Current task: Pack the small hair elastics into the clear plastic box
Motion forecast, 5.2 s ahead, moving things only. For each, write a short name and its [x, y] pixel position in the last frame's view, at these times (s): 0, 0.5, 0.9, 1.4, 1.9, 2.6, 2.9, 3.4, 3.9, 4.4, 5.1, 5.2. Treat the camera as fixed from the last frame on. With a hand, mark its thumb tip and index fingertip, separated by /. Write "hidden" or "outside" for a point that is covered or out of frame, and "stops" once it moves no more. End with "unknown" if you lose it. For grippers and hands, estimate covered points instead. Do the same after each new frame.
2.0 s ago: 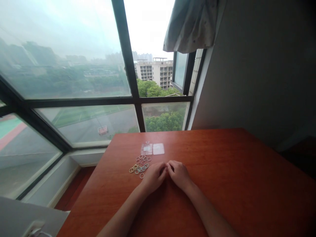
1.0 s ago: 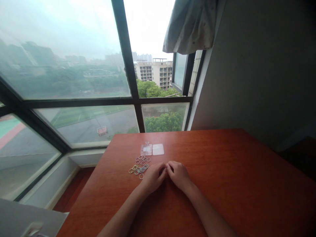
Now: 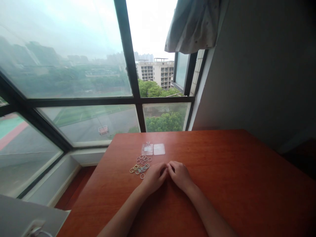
clear plastic box with hinged lid: [153, 149] [153, 149] [153, 149] [154, 150] [163, 154] [166, 155] stops
bunch of small colorful hair elastics: [141, 166] [141, 166] [141, 166] [141, 166] [141, 166] [145, 167] [151, 166] [158, 170] [166, 173] stops
left hand: [167, 170]/[167, 173] [167, 170]/[167, 173] [158, 163]/[160, 165] [145, 157]/[147, 152] [155, 162]/[158, 157] [144, 158]/[144, 155] [150, 168]/[152, 163] [170, 175]/[175, 173] [161, 184]/[163, 172] [161, 175]/[166, 167] [161, 175]/[165, 171] [159, 172]/[163, 167]
right hand: [169, 165]/[170, 172] [169, 165]/[170, 172] [169, 165]/[168, 170] [160, 169]/[159, 157] [171, 164]/[170, 160] [177, 163]/[172, 161] [176, 163]/[172, 161] [176, 162]/[172, 160] [175, 167]/[171, 166] [173, 169]/[169, 168] [175, 168]/[171, 168] [176, 168]/[173, 167]

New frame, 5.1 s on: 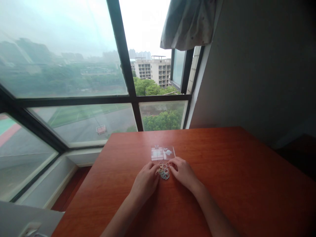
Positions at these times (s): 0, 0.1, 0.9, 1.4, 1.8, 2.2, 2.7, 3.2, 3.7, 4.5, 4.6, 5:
pale hair elastic: hidden hidden hidden hidden hidden [156, 194] [157, 191] [157, 171] hidden hidden hidden hidden
left hand: [157, 174]/[162, 170] [156, 171]/[160, 166] [155, 167]/[158, 162] [158, 176]/[161, 173] [156, 174]/[159, 176] [156, 172]/[158, 176] [155, 194]/[156, 191] [155, 174]/[156, 175] [154, 176]/[155, 178] [155, 169]/[158, 167] [157, 168]/[160, 167] [158, 171]/[160, 170]
right hand: [172, 167]/[168, 166] [173, 166]/[170, 166] [172, 162]/[169, 162] [175, 161]/[171, 157] [168, 175]/[166, 176] [169, 169]/[168, 171] [169, 170]/[168, 172] [169, 170]/[167, 172] [169, 171]/[169, 171] [171, 167]/[170, 169] [171, 167]/[169, 169] [168, 168]/[166, 169]

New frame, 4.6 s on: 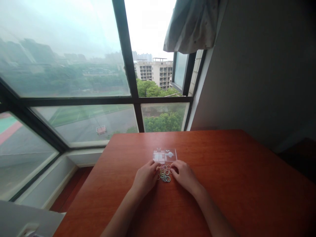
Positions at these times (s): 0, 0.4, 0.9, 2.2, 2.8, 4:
light pink hair elastic: hidden hidden hidden [172, 171] [163, 168] [169, 167]
left hand: [158, 170]/[161, 168] [159, 172]/[162, 172] [156, 173]/[159, 172] [156, 176]/[158, 177] [163, 172]/[164, 173] [158, 158]/[159, 158]
right hand: [172, 169]/[170, 171] [169, 170]/[167, 171] [169, 171]/[168, 172] [174, 169]/[173, 171] [165, 169]/[166, 170] [172, 165]/[171, 167]

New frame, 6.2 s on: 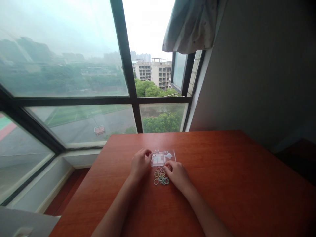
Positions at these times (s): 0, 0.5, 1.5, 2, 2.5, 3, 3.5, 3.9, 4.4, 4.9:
peach hair elastic: hidden hidden [167, 175] [168, 175] [168, 169] [165, 167] [165, 165] [153, 155] [154, 155] hidden
left hand: [151, 155]/[151, 156] [151, 156]/[152, 156] [151, 156]/[152, 157] [151, 156]/[151, 156] [155, 161]/[156, 161] [163, 168]/[162, 170] [163, 169]/[164, 171] [151, 155]/[151, 157] [151, 155]/[152, 155] [151, 158]/[153, 156]
right hand: [166, 167]/[165, 168] [166, 168]/[166, 170] [170, 169]/[169, 171] [170, 174]/[169, 176] [171, 168]/[170, 171] [168, 167]/[167, 169] [167, 167]/[167, 168] stops

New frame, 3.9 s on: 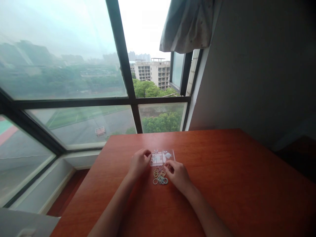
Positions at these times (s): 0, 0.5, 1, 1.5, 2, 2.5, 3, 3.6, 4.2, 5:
left hand: [150, 156]/[151, 157] [150, 155]/[151, 155] [150, 158]/[152, 157] [151, 159]/[154, 156] [148, 164]/[151, 162] [154, 174]/[155, 176] [153, 175]/[154, 176] [153, 173]/[154, 175] [155, 172]/[157, 172] [155, 163]/[155, 165]
right hand: [166, 167]/[165, 169] [166, 168]/[165, 169] [165, 169]/[164, 170] [166, 169]/[165, 170] [167, 173]/[164, 172] [166, 175]/[165, 175] [167, 180]/[164, 182] [167, 172]/[164, 170] [168, 171]/[167, 172] [167, 168]/[166, 170]

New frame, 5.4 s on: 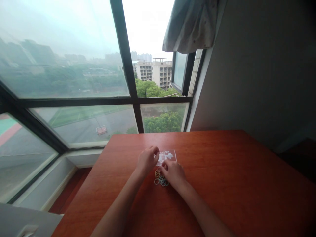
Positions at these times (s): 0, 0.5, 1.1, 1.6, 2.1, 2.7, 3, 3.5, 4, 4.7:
dark pink hair elastic: [160, 167] [161, 169] [164, 163] [159, 154] stops
pink hair elastic: hidden hidden hidden [170, 170] [172, 172] [167, 165] [167, 165] [158, 154] [159, 154] hidden
light pink hair elastic: hidden hidden hidden [166, 173] [166, 173] [166, 173] [166, 173] [166, 173] [167, 173] [167, 164]
left hand: [158, 154]/[159, 154] [156, 157]/[158, 158] [161, 164]/[161, 166] [156, 156]/[156, 157] [157, 153]/[157, 153] [165, 165]/[165, 167] [163, 166]/[164, 168] [157, 154]/[157, 156] [160, 153]/[159, 154] [165, 166]/[166, 168]
right hand: [162, 167]/[163, 169] [163, 169]/[163, 170] [167, 163]/[166, 166] [172, 170]/[169, 171] [173, 170]/[173, 171] [169, 166]/[169, 167] [169, 166]/[168, 167] [168, 171]/[169, 173] [169, 171]/[169, 173] [169, 165]/[169, 166]

